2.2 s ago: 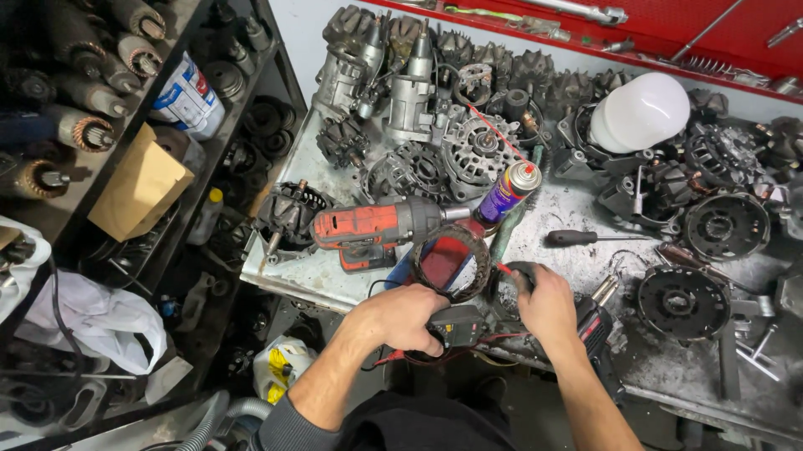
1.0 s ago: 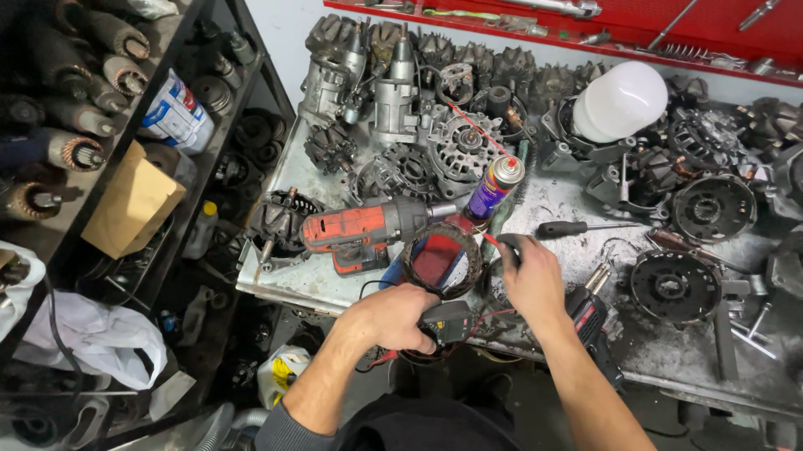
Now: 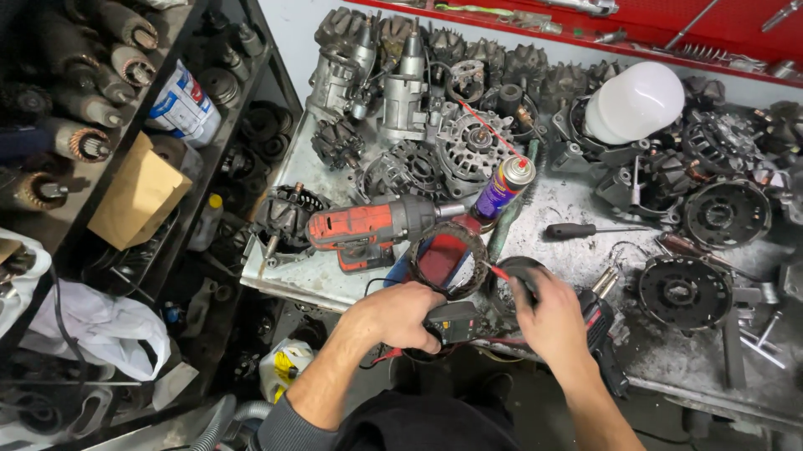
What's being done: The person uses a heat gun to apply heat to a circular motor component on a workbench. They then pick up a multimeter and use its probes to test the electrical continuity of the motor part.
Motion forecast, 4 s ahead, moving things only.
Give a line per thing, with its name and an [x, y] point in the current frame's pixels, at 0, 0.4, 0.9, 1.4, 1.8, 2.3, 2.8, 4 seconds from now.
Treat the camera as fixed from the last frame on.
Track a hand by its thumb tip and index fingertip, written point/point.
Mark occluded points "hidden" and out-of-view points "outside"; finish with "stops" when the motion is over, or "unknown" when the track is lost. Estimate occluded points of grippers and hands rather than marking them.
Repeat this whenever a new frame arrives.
dark gray multimeter: [452, 323] [450, 323] [451, 320] [451, 319] [452, 320] [415, 340] [420, 318] [415, 304]
red-tipped test probe: [512, 282] [510, 261] [508, 292] [510, 290] [506, 292] [500, 304] stops
left hand: [436, 351]/[434, 322] [435, 350]/[433, 322] [434, 348]/[435, 319] [436, 348]/[436, 320] [438, 350]/[436, 321] [397, 367]/[390, 339] [404, 347]/[399, 323] [396, 333]/[391, 310]
right hand: [511, 282]/[512, 277] [509, 262]/[508, 253] [505, 288]/[507, 282] [508, 288]/[510, 283] [504, 289]/[502, 285] [498, 305]/[501, 292] stops

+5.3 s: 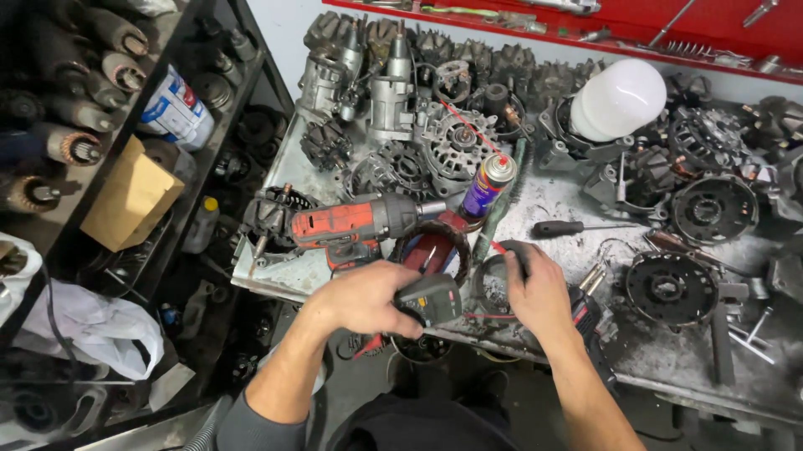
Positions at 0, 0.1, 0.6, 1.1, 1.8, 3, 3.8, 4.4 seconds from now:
dark gray multimeter: [429, 301] [430, 316] [412, 358] [394, 327] [382, 330] [441, 387] [462, 304] [457, 363]
red-tipped test probe: [511, 253] [511, 250] [491, 248] [471, 278] [476, 300] [529, 400] [540, 327] [520, 340]
copper-wound stator ring: [432, 256] [432, 256] [432, 259] [414, 264] [414, 282] [483, 362] [511, 292] [512, 305]
left hand: [415, 339]/[414, 309] [418, 355]/[417, 322] [406, 387]/[417, 353] [400, 359]/[399, 324] [384, 359]/[387, 331] [432, 418]/[448, 387] [481, 329]/[466, 307] [452, 393]/[460, 364]
right hand: [510, 251]/[502, 249] [504, 251]/[500, 252] [467, 268]/[472, 258] [441, 291]/[435, 287] [452, 318]/[451, 306] [499, 409]/[502, 405] [520, 310]/[519, 323] [513, 345]/[521, 332]

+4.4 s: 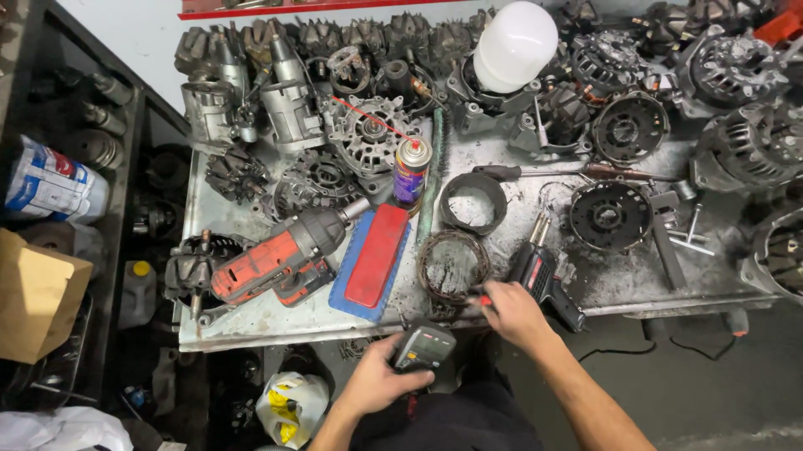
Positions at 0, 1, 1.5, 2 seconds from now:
dark gray multimeter: [423, 348] [474, 353] [469, 341] [466, 347]
red-tipped test probe: [484, 301] [512, 322] [510, 318] [510, 314]
left hand: [425, 379]/[427, 347] [461, 379]/[463, 356] [464, 375]/[459, 348] [461, 379]/[455, 350]
right hand: [479, 308]/[482, 292] [511, 327]/[512, 313] [508, 315]/[505, 311] [507, 313]/[507, 310]

